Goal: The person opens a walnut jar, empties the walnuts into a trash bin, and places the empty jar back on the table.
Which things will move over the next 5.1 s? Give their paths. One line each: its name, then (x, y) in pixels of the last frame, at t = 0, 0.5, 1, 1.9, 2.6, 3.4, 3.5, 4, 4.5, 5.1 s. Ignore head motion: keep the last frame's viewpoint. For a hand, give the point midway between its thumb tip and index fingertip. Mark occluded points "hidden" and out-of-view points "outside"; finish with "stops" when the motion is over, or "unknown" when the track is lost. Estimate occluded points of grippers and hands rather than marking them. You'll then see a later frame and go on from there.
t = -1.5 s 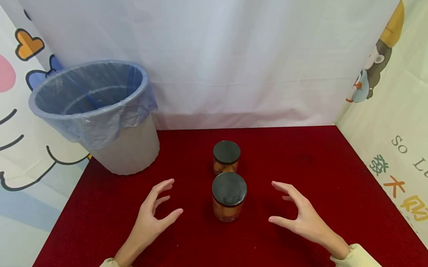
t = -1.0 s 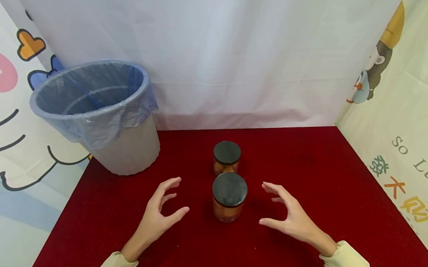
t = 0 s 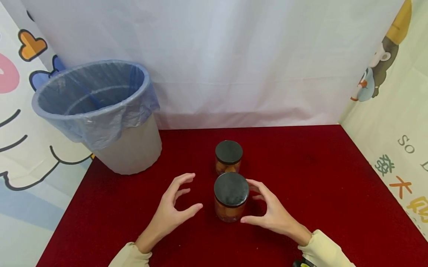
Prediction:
clear plastic walnut jar: (229, 208) (229, 208) (229, 209) (243, 206) (244, 205) stops
black round jar lid: (231, 189) (231, 189) (230, 190) (228, 193) (223, 198) (219, 204) stops
left hand: (196, 186) (202, 184) (205, 184) (207, 187) (215, 193) (221, 201) (222, 201) (221, 200) (220, 193) (217, 194)
right hand: (239, 194) (230, 195) (226, 194) (232, 197) stops

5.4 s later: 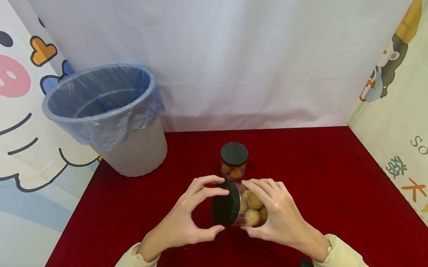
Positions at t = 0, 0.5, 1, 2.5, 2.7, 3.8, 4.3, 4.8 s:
left hand: (222, 206) (226, 211) (227, 208) (224, 214) (224, 214) (226, 204) (225, 215) (226, 213)

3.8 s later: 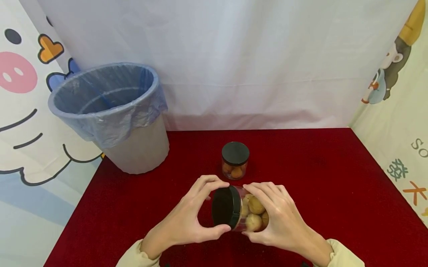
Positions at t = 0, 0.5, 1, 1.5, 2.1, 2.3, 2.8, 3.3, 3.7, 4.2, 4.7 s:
black round jar lid: (226, 208) (226, 208) (226, 209) (225, 209) (228, 210) (228, 210) (225, 211) (219, 209) (212, 206) (206, 205) (201, 206)
left hand: (225, 202) (224, 212) (225, 210) (227, 203) (225, 209) (225, 213) (226, 211) (222, 204) (218, 201) (213, 201) (208, 202)

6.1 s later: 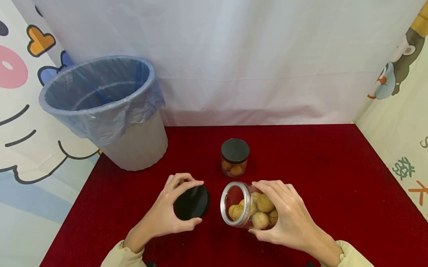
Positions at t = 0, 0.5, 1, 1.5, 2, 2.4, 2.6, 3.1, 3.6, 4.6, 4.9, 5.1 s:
clear plastic walnut jar: (251, 207) (252, 207) (253, 206) (253, 206) (254, 205) (256, 204) (257, 204) (258, 203) (259, 201) (260, 192) (260, 186) (261, 181)
black round jar lid: (192, 202) (188, 201) (186, 200) (184, 199) (184, 200) (184, 200) (185, 202) (186, 203) (186, 205) (182, 206) stops
left hand: (200, 197) (197, 196) (195, 194) (194, 195) (193, 195) (193, 195) (193, 196) (194, 198) (193, 200) (176, 183) (168, 178) (162, 176)
right hand: (247, 202) (248, 202) (249, 202) (249, 201) (250, 201) (252, 200) (253, 200) (254, 199) (255, 198) (256, 190) (256, 184) (256, 180)

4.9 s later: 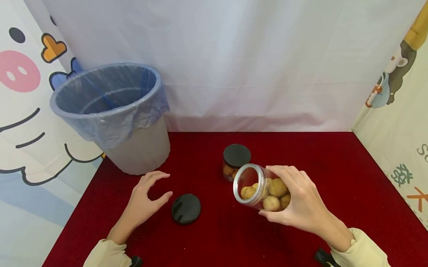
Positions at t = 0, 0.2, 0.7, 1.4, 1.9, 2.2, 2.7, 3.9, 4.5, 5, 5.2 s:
clear plastic walnut jar: (263, 189) (263, 184) (262, 174) (257, 160) (250, 153) (246, 147) (241, 138) (226, 114) (212, 99) (204, 88) (199, 84)
left hand: (171, 182) (165, 179) (151, 173) (125, 163) (106, 151) (97, 143) (83, 130) (86, 122) (87, 123) (84, 122) (84, 121)
right hand: (258, 187) (258, 183) (257, 173) (253, 162) (247, 154) (243, 150) (238, 141) (223, 118) (211, 105) (202, 95) (198, 92)

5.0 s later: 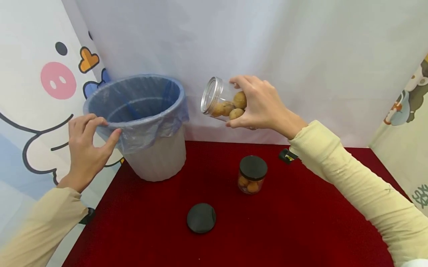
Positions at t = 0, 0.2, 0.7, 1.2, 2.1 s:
clear plastic walnut jar: (227, 100) (223, 97) (210, 91) (196, 89) (180, 87)
right hand: (225, 107) (221, 103) (209, 97) (196, 93) (184, 89)

